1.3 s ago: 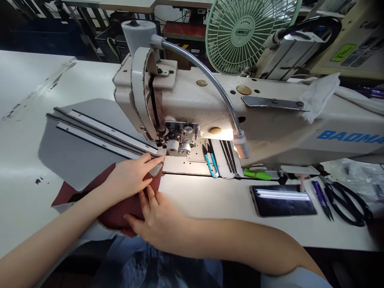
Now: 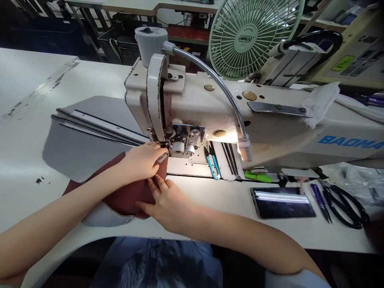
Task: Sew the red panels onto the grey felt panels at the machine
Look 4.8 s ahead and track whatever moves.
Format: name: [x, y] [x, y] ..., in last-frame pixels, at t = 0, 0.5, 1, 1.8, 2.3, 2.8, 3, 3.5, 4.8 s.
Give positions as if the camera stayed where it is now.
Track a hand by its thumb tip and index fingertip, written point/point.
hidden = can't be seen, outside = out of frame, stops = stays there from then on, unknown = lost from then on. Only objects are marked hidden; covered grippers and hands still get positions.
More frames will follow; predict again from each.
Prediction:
grey felt panel with red panel sewn on: [99, 152] [100, 150] [98, 152] [99, 144] [97, 141] [98, 135] [89, 127] [95, 118] [98, 100]
left hand: [155, 160]/[163, 155] [156, 168]/[165, 158] [157, 167]/[165, 160] [158, 159]/[161, 160] [163, 154]/[160, 161] [149, 175]/[158, 170] [150, 180]/[161, 174] [152, 169]/[163, 166] [158, 150]/[161, 154]
right hand: [151, 210]/[139, 200] [151, 207]/[144, 201] [153, 206]/[144, 200] [156, 193]/[141, 188] [155, 183]/[144, 179] [143, 212]/[141, 190] [146, 211]/[146, 190] [151, 197]/[148, 180] [148, 179]/[150, 159]

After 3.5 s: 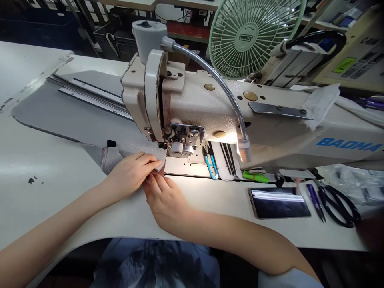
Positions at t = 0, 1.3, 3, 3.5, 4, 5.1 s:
grey felt panel with red panel sewn on: [90, 116] [93, 97] [96, 116] [56, 166] [82, 188] [81, 167]
left hand: [149, 169]/[161, 166] [156, 149]/[159, 153] [113, 163]/[119, 164] unknown
right hand: [149, 197]/[146, 180] [145, 178]/[148, 159] [145, 184]/[135, 179] [140, 171]/[140, 171] [149, 182]/[149, 183] [218, 151]/[218, 148]

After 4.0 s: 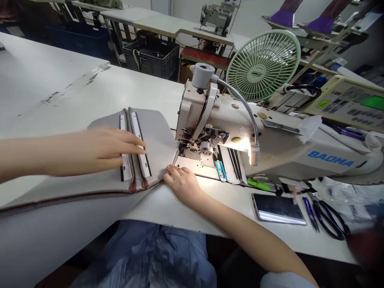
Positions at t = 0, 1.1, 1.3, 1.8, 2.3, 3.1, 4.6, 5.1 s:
grey felt panel with red panel sewn on: [117, 172] [124, 153] [122, 151] [121, 156] [124, 154] [129, 149] stops
white plastic strip with black edge: hidden hidden hidden [229, 237] [177, 235] [169, 223] [169, 224] [168, 220]
right hand: [169, 176]/[168, 178] [228, 159]/[227, 156] [230, 159]/[226, 158] [252, 270]/[250, 275] [179, 188]/[173, 181] [175, 184]/[172, 178] [176, 179]/[171, 173] [175, 183]/[170, 176]

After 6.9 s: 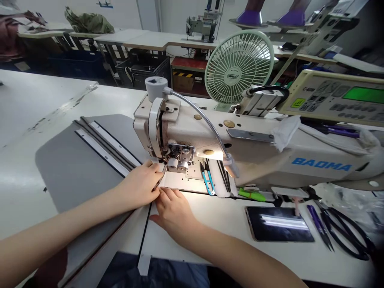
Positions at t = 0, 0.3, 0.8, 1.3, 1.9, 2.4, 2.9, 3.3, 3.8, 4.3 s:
grey felt panel with red panel sewn on: [93, 172] [89, 171] [96, 167] [100, 163] [103, 158] [103, 155] [108, 150] [108, 143] [105, 113] [109, 103]
white plastic strip with black edge: [149, 234] [147, 226] [151, 216] [153, 208] [152, 202] hidden hidden hidden hidden hidden
left hand: [157, 184]/[158, 183] [158, 178]/[162, 179] [152, 186]/[163, 179] [155, 179]/[159, 179] [157, 179]/[164, 178] [156, 182]/[163, 182] [149, 193]/[157, 190] [148, 181]/[158, 181] [152, 172]/[162, 170] [158, 167]/[162, 168]
right hand: [149, 218]/[155, 198] [149, 215]/[157, 193] [151, 206]/[154, 193] [154, 199]/[157, 184] [152, 207]/[157, 187] [152, 211]/[157, 196] [160, 198]/[158, 200] [163, 190]/[158, 187] [166, 180]/[164, 173] [167, 179]/[162, 176]

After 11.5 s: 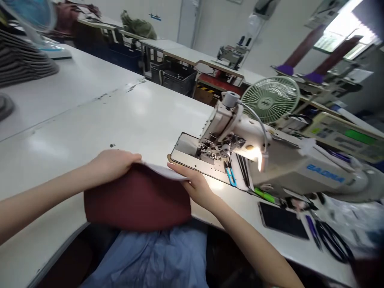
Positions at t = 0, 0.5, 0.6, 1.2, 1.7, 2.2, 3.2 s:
red leather panel: [138, 198] [138, 167] [135, 163] [136, 142] [126, 150] [134, 162] [138, 211]
grey felt panel with white strips: hidden hidden hidden outside outside outside [136, 136]
left hand: [134, 166]/[136, 170] [149, 127]/[153, 120] [151, 147]/[155, 142] [101, 165]/[125, 165] [79, 193]/[106, 195] [56, 184]/[75, 177] [168, 144]/[182, 139]
right hand: [182, 178]/[169, 165] [174, 152]/[162, 149] [175, 149]/[162, 146] [177, 151]/[163, 145] [174, 150]/[160, 145] [171, 148]/[162, 137] [170, 172]/[164, 161]

